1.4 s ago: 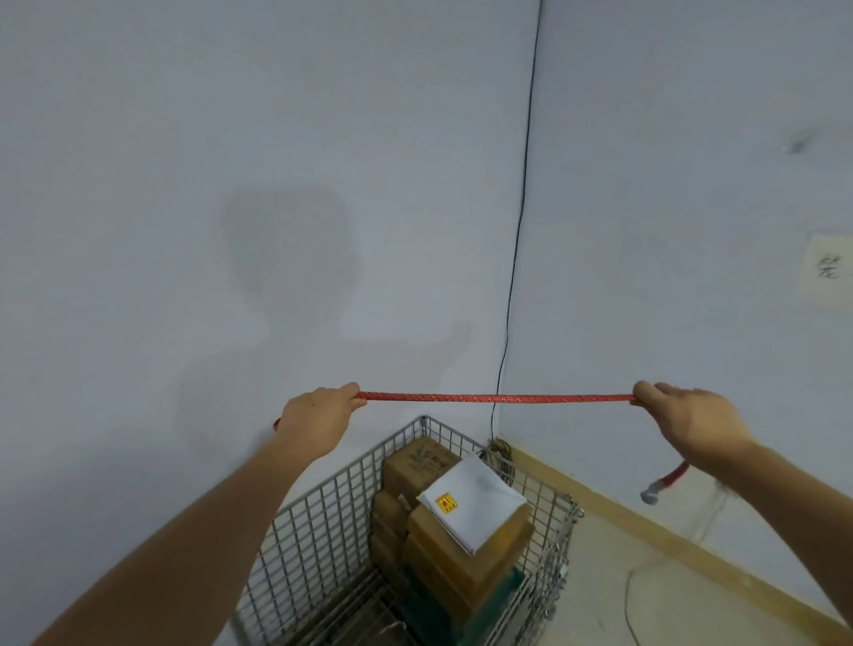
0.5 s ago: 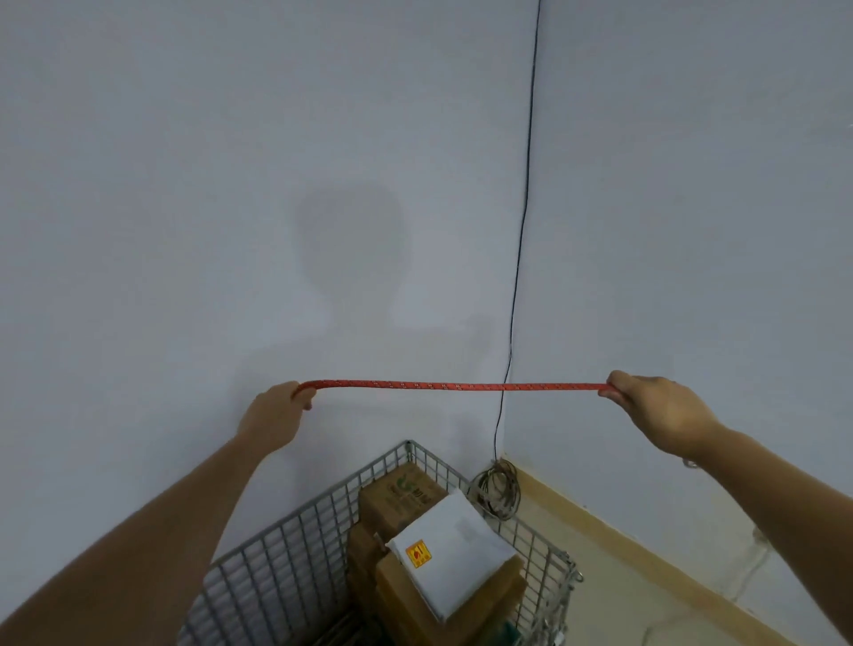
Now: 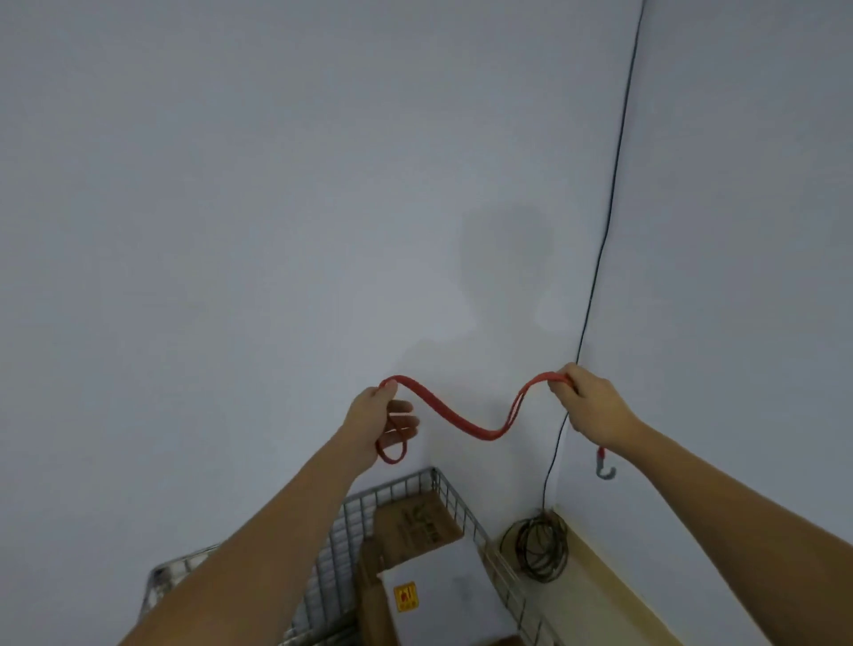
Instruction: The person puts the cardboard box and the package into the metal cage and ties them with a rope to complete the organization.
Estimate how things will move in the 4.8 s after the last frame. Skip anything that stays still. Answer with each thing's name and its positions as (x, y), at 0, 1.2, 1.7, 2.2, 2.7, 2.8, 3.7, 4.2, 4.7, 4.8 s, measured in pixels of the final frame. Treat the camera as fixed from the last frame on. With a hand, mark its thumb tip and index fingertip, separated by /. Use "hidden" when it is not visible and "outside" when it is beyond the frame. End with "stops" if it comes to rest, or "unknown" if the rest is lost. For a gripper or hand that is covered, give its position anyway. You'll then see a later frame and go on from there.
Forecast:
red rope with metal hooks: (473, 430) (497, 417) (487, 431) (463, 452) (457, 501) (456, 514) (433, 531) (422, 535) (414, 525) (413, 523)
left hand: (395, 387)/(399, 396) (473, 396)/(468, 397) (465, 418)/(449, 391) (439, 419)/(446, 432) (451, 486)/(455, 500) (452, 493)/(457, 510) (417, 513)/(405, 524) (399, 511)/(388, 520) (389, 497)/(386, 498) (388, 491)/(387, 498)
right hand: (551, 381)/(557, 397) (526, 351)/(523, 364) (506, 383)/(497, 386) (496, 404)/(493, 400) (459, 423)/(455, 420) (453, 437)/(452, 428) (422, 490)/(421, 492) (409, 502)/(409, 497) (400, 493)/(402, 496) (401, 493)/(403, 496)

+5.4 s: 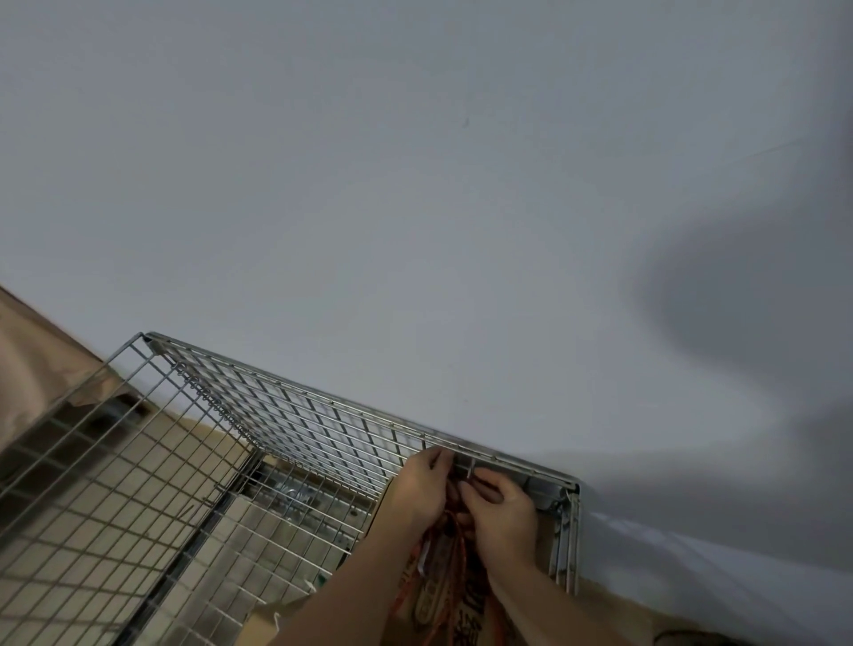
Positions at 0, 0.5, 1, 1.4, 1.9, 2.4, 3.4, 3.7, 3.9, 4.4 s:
red rope with metal hooks: (453, 546) (452, 530) (460, 498) (451, 508) (445, 505) (438, 529) outside outside outside outside
left hand: (449, 450)/(453, 473) (450, 450)/(457, 464) (443, 449)/(446, 452) (435, 447)/(432, 454) (366, 501)/(399, 479) (296, 566)/(309, 572) unknown
right hand: (462, 486)/(471, 476) (461, 475)/(461, 465) (470, 488)/(468, 472) (466, 468)/(463, 459) (452, 516)/(468, 470) (489, 593)/(480, 573) outside outside outside outside

